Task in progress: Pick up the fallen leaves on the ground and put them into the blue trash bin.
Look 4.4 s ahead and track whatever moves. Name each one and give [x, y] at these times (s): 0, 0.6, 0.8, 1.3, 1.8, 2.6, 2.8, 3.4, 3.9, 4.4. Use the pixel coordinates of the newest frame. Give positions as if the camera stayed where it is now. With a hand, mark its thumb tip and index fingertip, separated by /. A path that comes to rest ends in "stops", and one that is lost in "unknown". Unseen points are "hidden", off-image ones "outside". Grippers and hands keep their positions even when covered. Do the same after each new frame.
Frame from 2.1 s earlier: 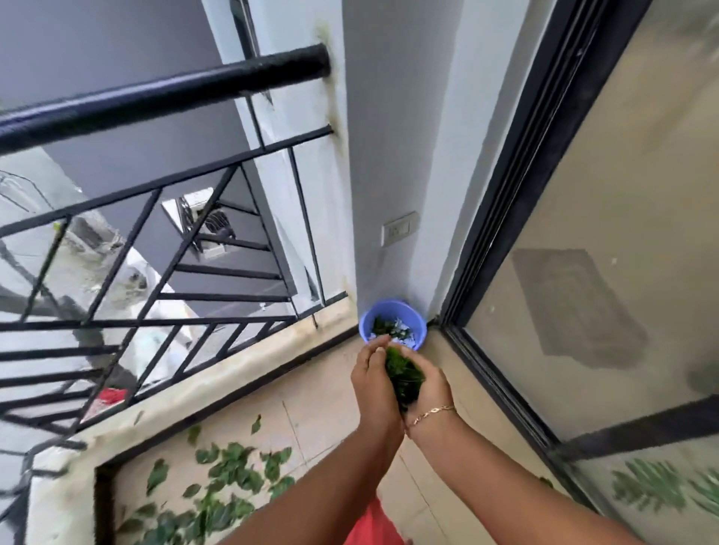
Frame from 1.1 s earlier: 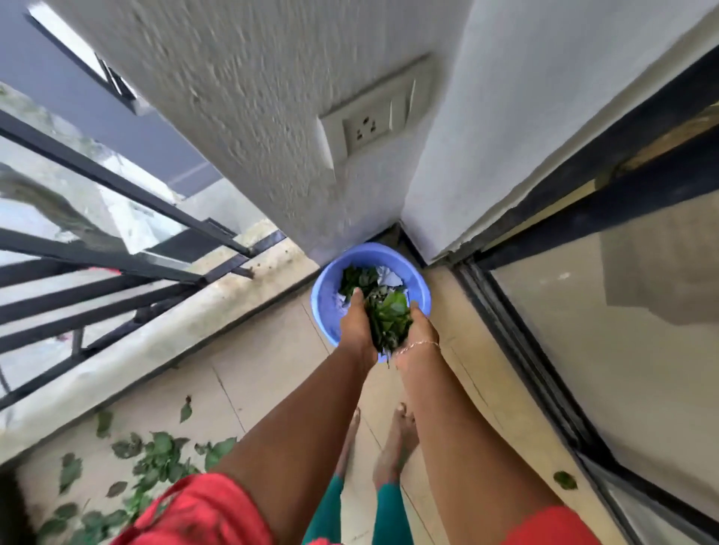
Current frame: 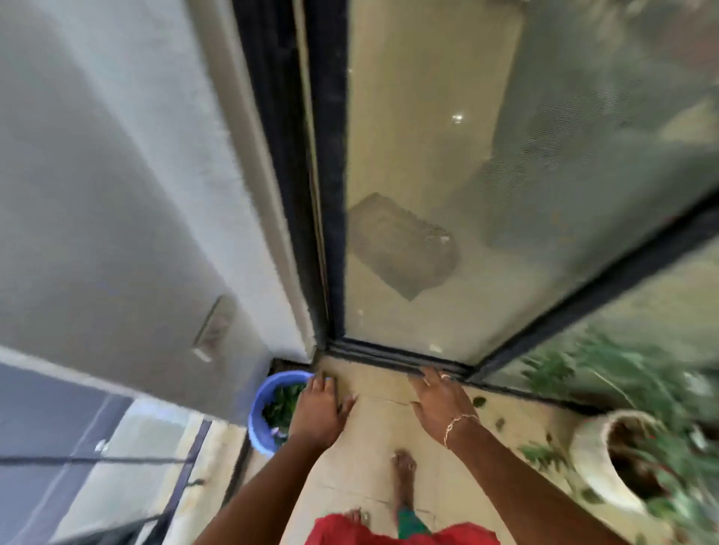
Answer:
left hand: [362, 389]/[333, 375] outside outside outside outside unknown
right hand: [413, 393]/[408, 366] outside outside outside unknown

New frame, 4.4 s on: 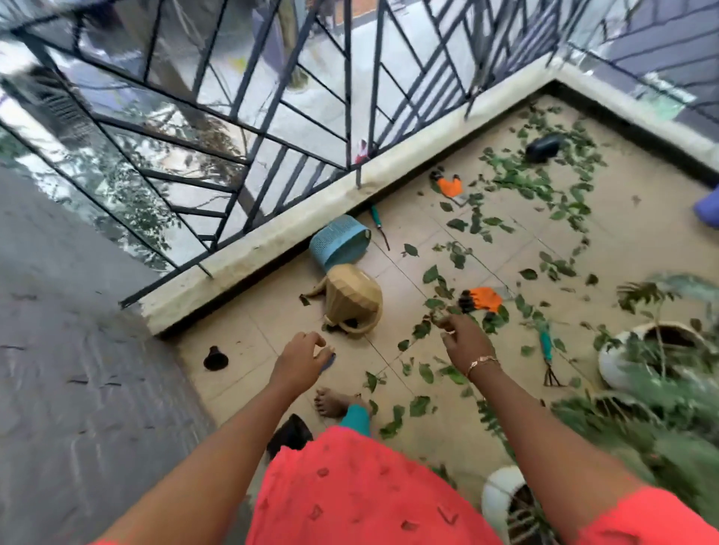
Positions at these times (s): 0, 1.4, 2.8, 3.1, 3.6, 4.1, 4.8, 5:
tan watering can: [351, 298] [351, 298] [351, 298] [351, 298] [351, 298] [351, 298] [354, 285] [359, 281]
large bunch of green leaves: hidden [392, 412] [392, 412] [392, 397] stops
left hand: [329, 344]/[323, 341] [380, 444]/[380, 438] [348, 410]/[332, 403] [371, 386]/[363, 376] [378, 354]/[379, 344] [334, 378]/[333, 383] [344, 319]/[328, 302] [346, 316]/[332, 302]
right hand: [444, 333]/[440, 324] [415, 427]/[414, 421] [369, 442]/[369, 426] [382, 427]/[385, 403] [361, 397]/[363, 382] [373, 385]/[373, 367] [352, 346]/[348, 329] [351, 347]/[347, 329]

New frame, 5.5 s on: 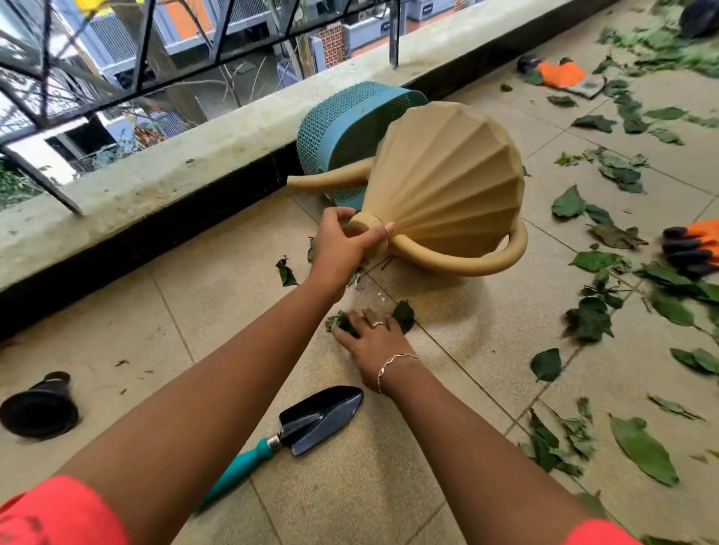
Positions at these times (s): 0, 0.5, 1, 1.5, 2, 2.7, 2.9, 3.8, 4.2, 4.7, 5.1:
tan watering can: [442, 182] [457, 182] [341, 164] [118, 269] [135, 292] [135, 292] [135, 292] [135, 292] [135, 292] hidden hidden
large bunch of green leaves: [550, 536] [550, 536] [550, 536] [550, 536] [550, 536] [550, 536] [550, 536] [550, 536] [635, 523] [642, 449] [713, 468]
left hand: [389, 226]/[355, 211] [407, 240]/[373, 220] [311, 264]/[264, 240] [155, 349]/[93, 360] [335, 274]/[301, 251] [450, 246]/[438, 228] [412, 240]/[388, 233] [484, 352]/[470, 325] [473, 496]/[510, 446] outside [565, 409]/[615, 390]
right hand: [363, 355]/[335, 320] [449, 287]/[462, 254] [356, 278]/[354, 261] [347, 355]/[317, 318] [416, 328]/[406, 302] [428, 330]/[409, 308] [489, 315]/[480, 277] [498, 445]/[480, 403] [573, 467]/[550, 425] [637, 417]/[638, 370] [644, 467]/[705, 478]

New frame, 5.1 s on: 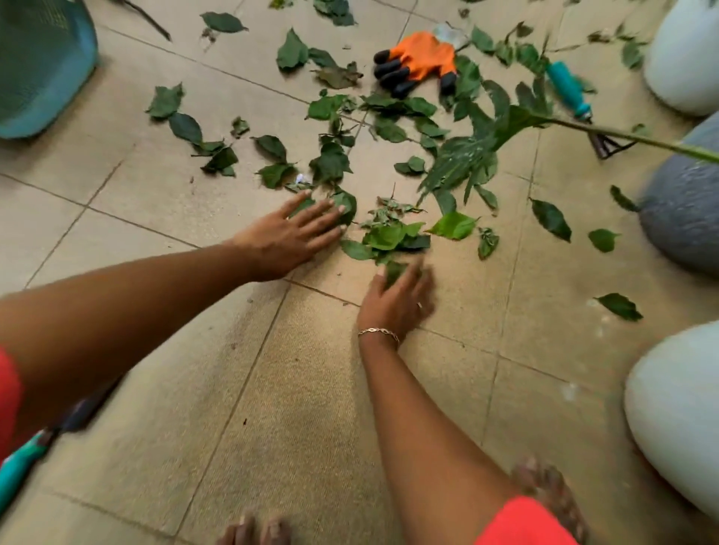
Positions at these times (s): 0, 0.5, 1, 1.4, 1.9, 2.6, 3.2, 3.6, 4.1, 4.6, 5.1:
large bunch of green leaves: [385, 238] [385, 238] [366, 207] [368, 211] [359, 184] [383, 178] [380, 157] [378, 149] [336, 156] [318, 152] [301, 112]
left hand: [320, 252]/[349, 217] [398, 377]/[441, 354] [390, 288]/[410, 237] [341, 257]/[354, 167] [342, 249]/[346, 167] [413, 194]/[395, 143] [415, 255]/[449, 221] [382, 207]/[382, 170] [336, 217]/[277, 151] [312, 186]/[286, 138] [298, 121]/[322, 131]
right hand: [383, 265]/[421, 252] [592, 287]/[629, 282] [573, 240]/[612, 228] [410, 188]/[428, 172] [414, 143]/[414, 117] [572, 196]/[599, 178] [480, 181]/[500, 148] [413, 167]/[430, 131] [359, 222]/[352, 134] [346, 173]/[331, 170] [304, 140]/[300, 142]

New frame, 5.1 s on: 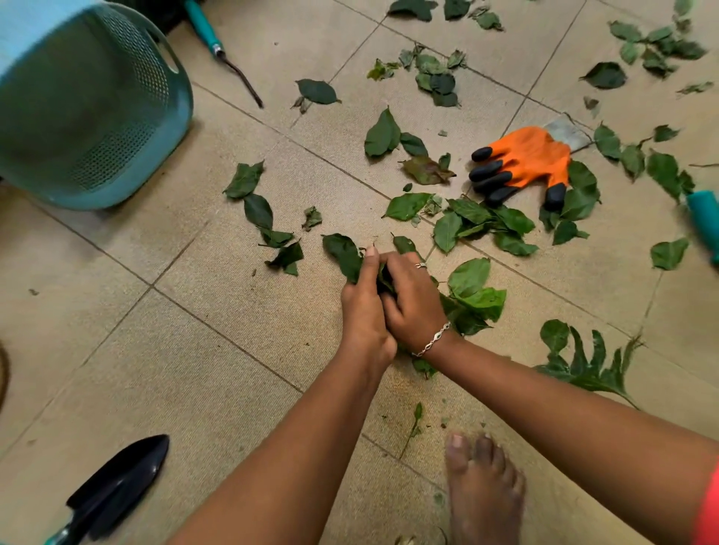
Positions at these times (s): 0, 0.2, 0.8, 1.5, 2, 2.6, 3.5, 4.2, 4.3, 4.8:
large bunch of green leaves: [382, 281] [378, 301] [403, 331] [401, 322] [392, 301] [376, 300] [323, 308] [293, 296] [295, 295] [320, 308]
small bunch of green leaves: hidden hidden hidden hidden hidden hidden [410, 367] [411, 361] [412, 355] [391, 360]
left hand: [375, 251]/[400, 265] [366, 268]/[385, 276] [427, 384]/[382, 326] [396, 330]/[383, 295] [375, 260]/[410, 270] [370, 273]/[401, 279] [289, 269]/[305, 285] [251, 265]/[267, 280] [252, 263]/[269, 278] [283, 273]/[297, 288]
right hand: [379, 282]/[373, 270] [369, 312]/[370, 278] [397, 391]/[392, 296] [402, 323]/[387, 298] [397, 303]/[383, 265] [372, 301]/[363, 272] [415, 364]/[420, 296] [344, 440]/[305, 433] [368, 404]/[325, 388] [393, 411]/[364, 337]

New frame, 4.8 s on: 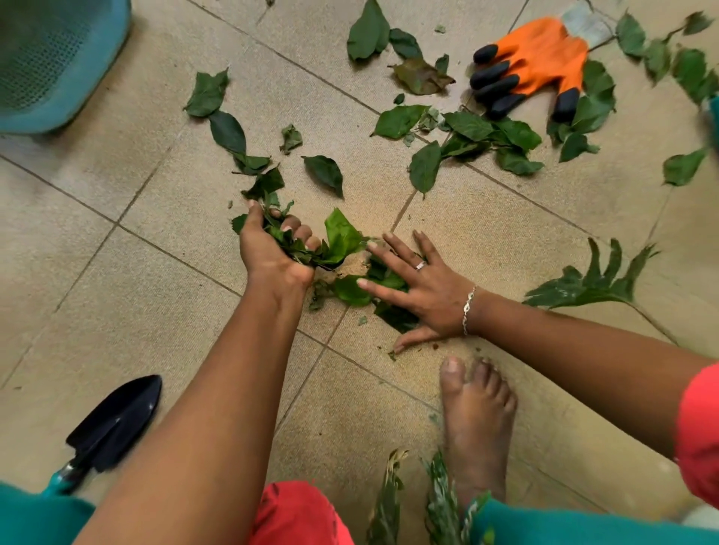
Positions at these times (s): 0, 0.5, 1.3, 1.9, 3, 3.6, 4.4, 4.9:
large bunch of green leaves: [306, 239] [257, 243] [254, 244] [216, 235] [221, 249] [235, 241] hidden hidden
small bunch of green leaves: [384, 292] [354, 281] [423, 296] [321, 300] [355, 280] [362, 250] hidden hidden
left hand: [261, 202]/[278, 217] [210, 210]/[231, 225] [207, 209]/[229, 225] [163, 208]/[185, 220] [166, 221]/[190, 232] [180, 216]/[200, 225] unknown
right hand: [387, 341]/[356, 270] [351, 300]/[345, 275] [402, 328]/[382, 269] [316, 320]/[298, 310] [330, 293]/[354, 277] [324, 220]/[328, 236] unknown

